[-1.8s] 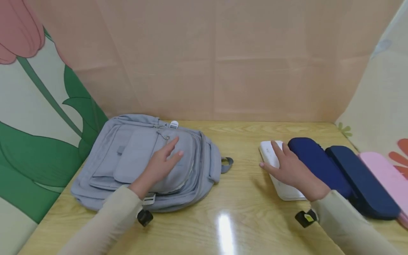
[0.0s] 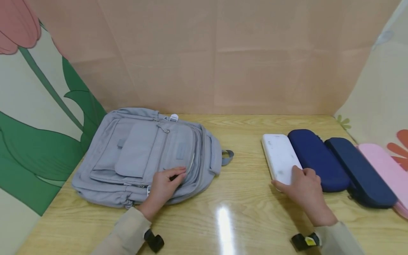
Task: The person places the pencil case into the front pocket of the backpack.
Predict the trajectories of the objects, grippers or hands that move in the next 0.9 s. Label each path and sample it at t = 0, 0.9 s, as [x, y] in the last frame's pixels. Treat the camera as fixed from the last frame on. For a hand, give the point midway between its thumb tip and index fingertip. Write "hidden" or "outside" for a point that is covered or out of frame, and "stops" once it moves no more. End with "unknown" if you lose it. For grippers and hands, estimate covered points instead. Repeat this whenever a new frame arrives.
left hand: [193, 173] [183, 163]

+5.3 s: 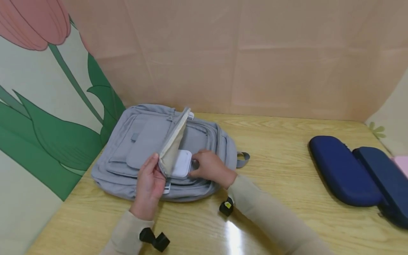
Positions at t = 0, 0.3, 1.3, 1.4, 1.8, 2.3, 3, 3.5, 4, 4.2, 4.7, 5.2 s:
navy oval pencil case: [344, 171] [344, 171] [344, 171] [344, 171] [344, 171] [341, 169] [341, 169] [328, 163] [279, 154] [258, 151] [223, 148] [206, 142]
right hand: [198, 168] [191, 169] [231, 152] [246, 150] [311, 153] [357, 173] [355, 178] [343, 172] [297, 162] [278, 159] [243, 152] [223, 145]

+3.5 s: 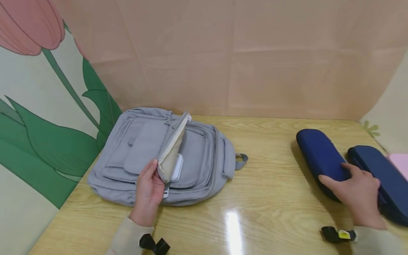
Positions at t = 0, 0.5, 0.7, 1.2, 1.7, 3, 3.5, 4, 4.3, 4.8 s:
navy oval pencil case: [325, 163] [277, 154] [257, 152] [222, 150] [205, 145] [209, 143] [209, 143] [192, 142] [189, 143] [186, 143]
left hand: [164, 159] [164, 158] [164, 158] [165, 158] [167, 158] [185, 162] [194, 168] [163, 156] [156, 157] [162, 160]
right hand: [340, 171] [295, 162] [277, 160] [242, 153] [222, 147] [239, 144] [228, 143] [214, 144] [210, 144] [201, 143]

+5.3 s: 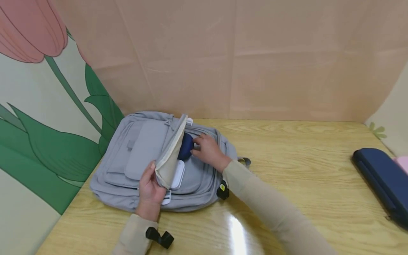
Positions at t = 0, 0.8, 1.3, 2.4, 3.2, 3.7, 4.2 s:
dark blue long pencil case: [385, 186] [385, 186] [385, 186] [392, 187] [389, 186] [356, 169] [278, 164]
right hand: [200, 146] [240, 147] [303, 156] outside outside [380, 180] [303, 174]

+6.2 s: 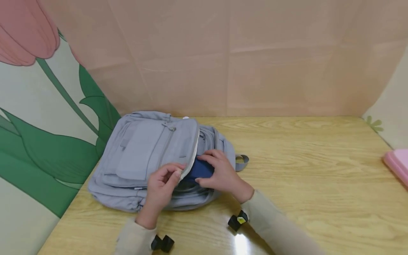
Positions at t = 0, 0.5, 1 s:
right hand: [206, 169] [230, 168] [227, 170]

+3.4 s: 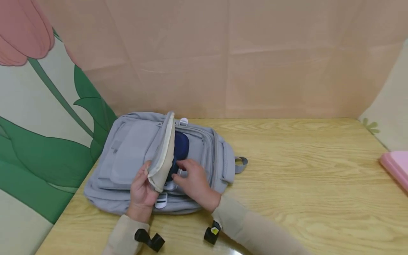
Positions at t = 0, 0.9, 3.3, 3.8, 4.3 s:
pink pencil case: [396, 169] [396, 169] [396, 169] [371, 162] [357, 158]
right hand: [183, 169] [195, 169] unknown

